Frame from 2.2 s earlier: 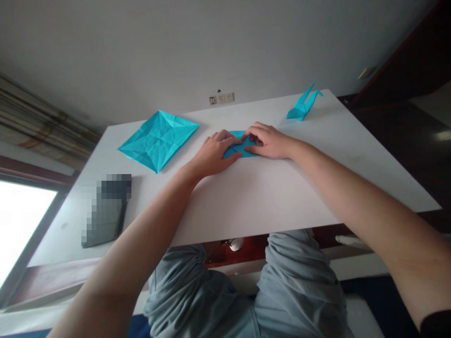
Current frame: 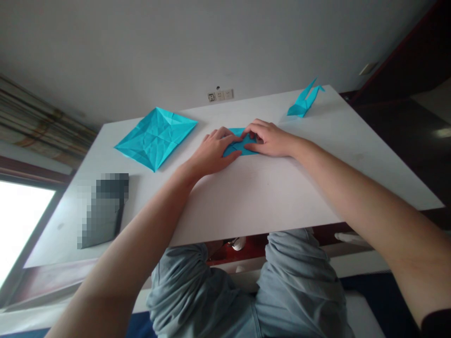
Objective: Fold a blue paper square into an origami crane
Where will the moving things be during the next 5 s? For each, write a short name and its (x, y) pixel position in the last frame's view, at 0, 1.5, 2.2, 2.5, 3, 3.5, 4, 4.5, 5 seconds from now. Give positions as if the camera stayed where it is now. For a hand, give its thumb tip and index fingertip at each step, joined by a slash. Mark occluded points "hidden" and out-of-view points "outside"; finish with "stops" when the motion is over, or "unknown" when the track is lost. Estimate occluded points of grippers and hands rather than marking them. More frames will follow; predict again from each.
partly folded blue origami paper: (240, 143) (240, 143) (240, 140) (240, 140) (242, 140) (240, 148) (238, 143) (236, 127) (235, 141)
left hand: (239, 152)/(242, 141) (238, 151)/(242, 142) (234, 147)/(242, 140) (231, 145)/(241, 141) (233, 144)/(238, 143) (228, 145)/(234, 135) (236, 138)/(227, 122) (236, 127)/(221, 124) (236, 132)/(221, 120)
right hand: (245, 149)/(241, 141) (245, 148)/(242, 140) (246, 145)/(243, 139) (246, 144)/(242, 139) (250, 140)/(249, 131) (249, 147)/(247, 132) (245, 138)/(243, 117) (241, 135)/(238, 131) (241, 151)/(238, 127)

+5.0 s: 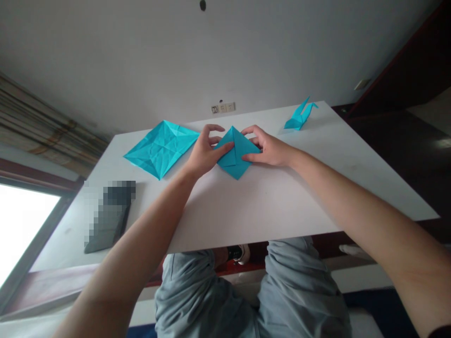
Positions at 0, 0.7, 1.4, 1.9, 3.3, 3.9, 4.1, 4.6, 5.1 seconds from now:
left hand: (236, 144)/(223, 132) (242, 174)/(238, 160) (237, 167)/(239, 154) (226, 151)/(232, 141) (224, 150)/(223, 149) (225, 145)/(221, 148) (232, 149)/(222, 151) (235, 165)/(223, 151) (229, 156)/(220, 153)
right hand: (240, 161)/(238, 139) (244, 164)/(243, 160) (251, 163)/(243, 156) (247, 163)/(236, 144) (246, 161)/(239, 140) (245, 160)/(243, 149) (245, 160)/(249, 156) (242, 161)/(252, 160) (249, 166)/(250, 161)

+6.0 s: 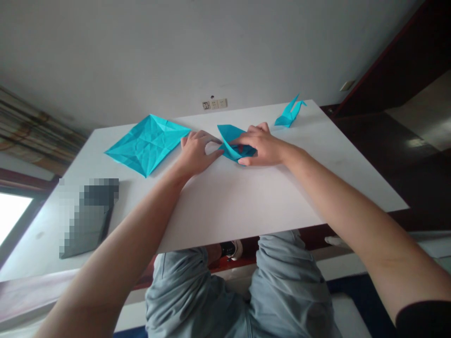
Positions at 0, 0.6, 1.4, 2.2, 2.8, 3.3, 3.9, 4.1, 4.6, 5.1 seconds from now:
left hand: (222, 151)/(220, 145) (226, 152)/(225, 141) (229, 142)/(222, 135) (231, 153)/(223, 130) (229, 150)/(226, 139) (227, 146)/(221, 139) (233, 154)/(227, 140) (234, 155)/(227, 137) (240, 159)/(230, 136) (222, 144)/(225, 139)
right hand: (236, 162)/(228, 149) (233, 166)/(220, 147) (231, 165)/(227, 158) (232, 167)/(225, 156) (232, 165)/(228, 160) (231, 162)/(238, 158) (243, 155)/(235, 155) (244, 151)/(237, 144) (235, 162)/(227, 139) (235, 164)/(228, 148)

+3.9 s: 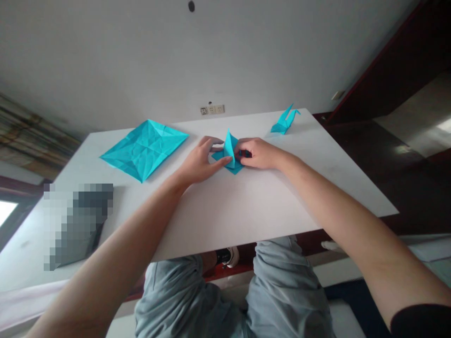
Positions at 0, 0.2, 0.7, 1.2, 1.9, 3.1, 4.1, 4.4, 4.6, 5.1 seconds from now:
partly folded blue origami paper: (230, 153) (232, 154) (230, 153) (229, 155) (228, 162) (224, 156) stops
left hand: (230, 159)/(224, 146) (231, 160)/(224, 142) (237, 164)/(227, 142) (219, 150)/(223, 145) (220, 146)/(215, 131) (210, 151)/(201, 152) (205, 152)/(195, 153) (203, 151)/(197, 142) (199, 150)/(197, 140) (198, 150)/(198, 149)
right hand: (240, 160)/(232, 160) (241, 156)/(234, 150) (232, 167)/(225, 145) (232, 169)/(225, 154) (233, 157)/(224, 144) (236, 167)/(232, 162) (234, 163)/(227, 159) (235, 163)/(219, 140) (235, 163)/(222, 146) (236, 163)/(221, 142)

